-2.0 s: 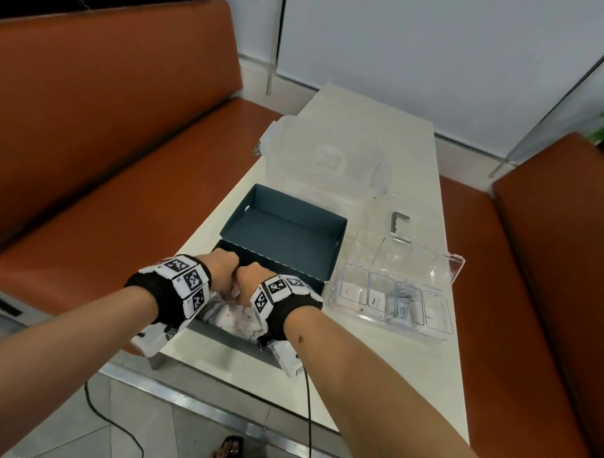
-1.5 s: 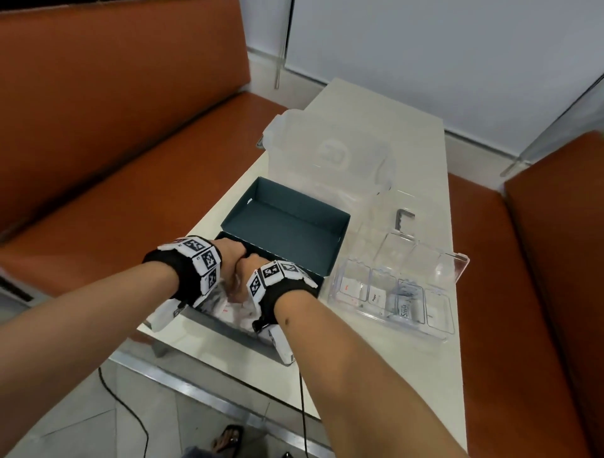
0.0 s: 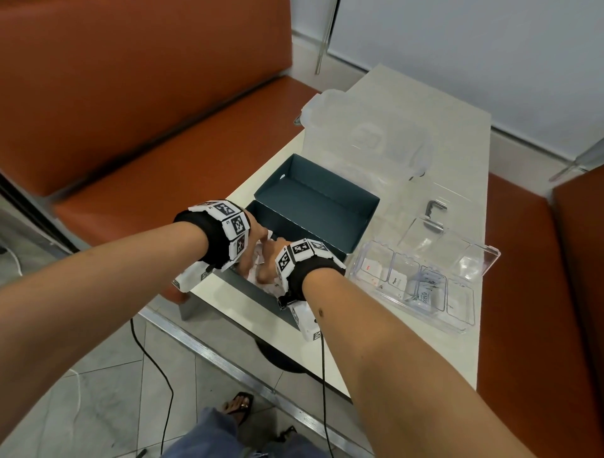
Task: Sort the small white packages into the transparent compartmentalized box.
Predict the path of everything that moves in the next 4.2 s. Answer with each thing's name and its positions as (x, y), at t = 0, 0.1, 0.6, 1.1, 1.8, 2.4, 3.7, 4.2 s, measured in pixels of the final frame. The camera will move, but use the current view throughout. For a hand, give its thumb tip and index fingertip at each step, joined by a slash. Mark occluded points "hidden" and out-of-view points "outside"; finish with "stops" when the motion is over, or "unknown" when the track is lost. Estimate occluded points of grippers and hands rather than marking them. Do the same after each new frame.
bunch of small white packets: hidden hidden hidden hidden hidden (260, 219) (491, 236) (495, 251)
left hand: (248, 281)/(263, 244) (238, 278)/(258, 247) (248, 249)/(256, 231) (250, 243)/(256, 236) (247, 236)/(247, 231) (249, 201)/(260, 205) (509, 213)/(495, 215) (510, 249)/(525, 249)
right hand: (255, 279)/(262, 257) (253, 285)/(259, 260) (253, 264)/(261, 260) (243, 262)/(253, 247) (242, 274)/(258, 256) (257, 248)/(262, 245) (500, 237)/(494, 219) (516, 259)/(515, 243)

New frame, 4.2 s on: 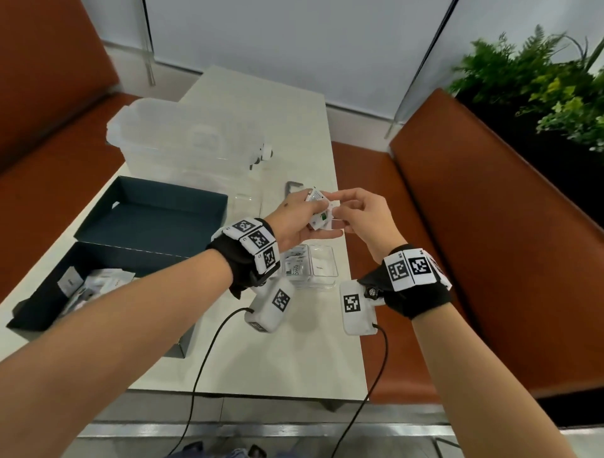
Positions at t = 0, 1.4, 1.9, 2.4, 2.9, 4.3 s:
bunch of small white packets: (319, 210) (270, 208) (260, 215) (257, 215) (256, 214) (267, 216)
white and green Stevia packet: hidden (304, 202) (293, 256) (292, 255) (290, 255) (289, 260)
left hand: (327, 205)/(339, 200) (279, 198)/(283, 201) (269, 210)/(274, 207) (265, 210)/(270, 207) (264, 209)/(269, 206) (269, 213)/(277, 206)
right hand: (335, 211)/(330, 198) (320, 205)/(318, 201) (304, 248)/(302, 248) (308, 238)/(298, 242) (304, 237)/(300, 243) (304, 259)/(298, 258)

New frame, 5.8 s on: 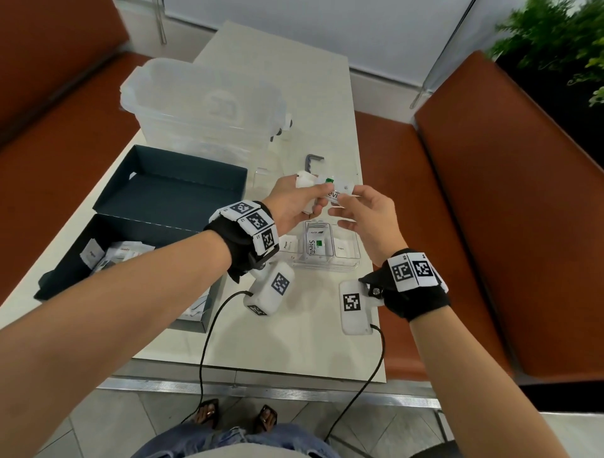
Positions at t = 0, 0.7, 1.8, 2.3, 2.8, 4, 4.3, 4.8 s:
bunch of small white packets: (308, 187) (286, 192) (289, 197) (317, 183) (326, 195) (237, 183) (234, 183) (240, 192)
white and green Stevia packet: (338, 190) (320, 237) (313, 243) (317, 241) stops
white packet with red print: hidden hidden hidden (339, 182) (359, 188) (257, 209) (256, 229) (256, 236)
left hand: (334, 187)/(327, 185) (304, 183)/(303, 184) (294, 184)/(303, 184) (337, 187)/(333, 179) (333, 182)/(346, 184) (239, 172)/(248, 178) (235, 173)/(244, 180) (244, 198)/(252, 191)
right hand: (341, 194)/(340, 191) (329, 222)/(322, 221) (315, 246)/(310, 238) (354, 168)/(346, 167) (367, 180)/(362, 173) (268, 203)/(262, 201) (270, 214)/(265, 214) (266, 217)/(262, 211)

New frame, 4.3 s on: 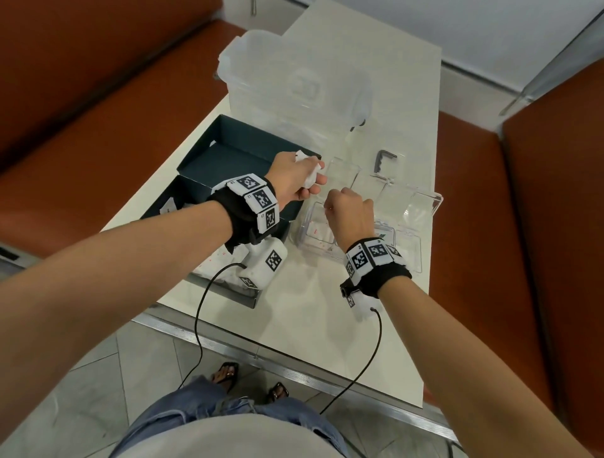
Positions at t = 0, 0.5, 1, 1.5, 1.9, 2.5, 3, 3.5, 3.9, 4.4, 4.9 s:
bunch of small white packets: (309, 169) (313, 179) (330, 185) (395, 192) hidden hidden hidden hidden hidden hidden hidden
white packet with red print: (320, 219) (317, 226) (320, 232) hidden hidden hidden hidden hidden hidden hidden hidden
white packet with dark print: hidden hidden hidden hidden (435, 206) (433, 232) (411, 247) (414, 241) hidden hidden hidden
left hand: (313, 159)/(319, 167) (316, 186)/(325, 180) (333, 195)/(329, 180) (395, 209)/(395, 198) (434, 202)/(433, 191) (433, 198)/(436, 196) (406, 192)/(411, 194) (397, 185)/(405, 186) (300, 156)/(304, 156) (205, 213)/(199, 215) (199, 230)/(200, 219)
right hand: (335, 206)/(330, 205) (330, 208)/(327, 202) (365, 178)/(358, 174) (409, 198)/(411, 176) (436, 218)/(438, 213) (448, 225)/(447, 223) (420, 240)/(417, 241) (418, 235)/(416, 229) (317, 153)/(307, 151) (218, 224)/(223, 220) (218, 225)/(216, 222)

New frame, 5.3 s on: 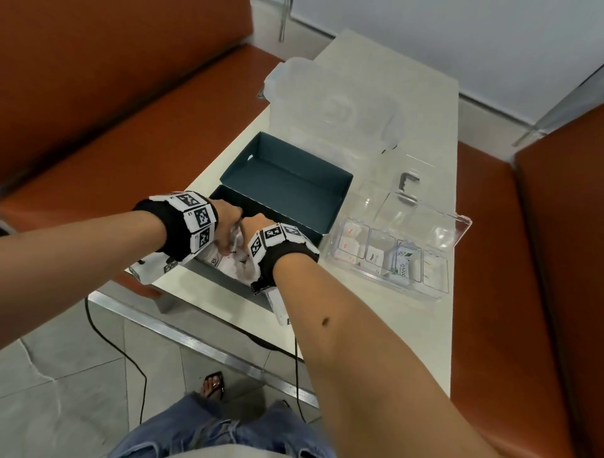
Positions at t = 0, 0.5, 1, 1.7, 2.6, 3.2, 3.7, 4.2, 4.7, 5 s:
stack of small white packets: hidden hidden (238, 244) (254, 207) (266, 178) (306, 177) (363, 193) (361, 196) stops
white packet with dark print: hidden hidden hidden hidden hidden hidden (392, 200) (394, 236) (377, 252) (376, 252)
left hand: (228, 253)/(234, 221) (206, 258)/(219, 227) (231, 248)/(230, 232) (252, 176)/(257, 190) (272, 174)/(270, 166) (316, 181)/(309, 167) (377, 204)/(370, 185) (377, 206)/(368, 189) (371, 204)/(362, 187) (372, 203)/(363, 186)
right hand: (242, 248)/(247, 235) (242, 272)/(252, 241) (248, 269)/(258, 257) (265, 207)/(265, 209) (279, 182)/(274, 181) (321, 177)/(323, 168) (397, 193)/(392, 189) (399, 227)/(400, 228) (387, 234)/(381, 233) (385, 234)/(383, 233)

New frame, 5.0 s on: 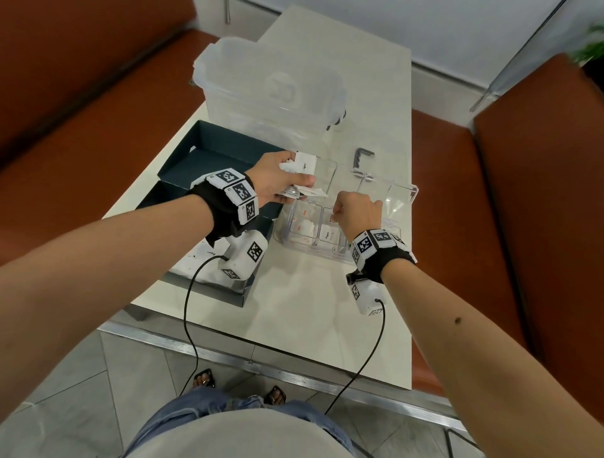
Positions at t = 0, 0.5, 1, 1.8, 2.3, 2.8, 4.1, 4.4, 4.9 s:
stack of small white packets: (301, 176) (301, 176) (305, 178) (306, 188) (302, 187) (304, 189) (310, 173) (318, 181) (317, 181)
white packet with dark print: hidden hidden hidden (351, 178) (332, 212) (331, 228) (331, 236) stops
white packet with red print: hidden hidden hidden hidden hidden hidden (324, 196) (347, 190) (358, 182)
left hand: (315, 182)/(307, 166) (316, 182)/(308, 166) (322, 187)/(316, 171) (328, 194)/(323, 181) (321, 193)/(317, 180) (323, 194)/(320, 181) (334, 174)/(325, 162) (347, 180)/(339, 168) (343, 186)/(338, 169)
right hand: (339, 211)/(337, 210) (340, 215)/(342, 209) (339, 160)/(338, 159) (364, 174)/(362, 169) (343, 206)/(338, 207) (343, 212)/(341, 209) (330, 192)/(335, 191) (352, 191)/(351, 181) (371, 182)/(369, 175)

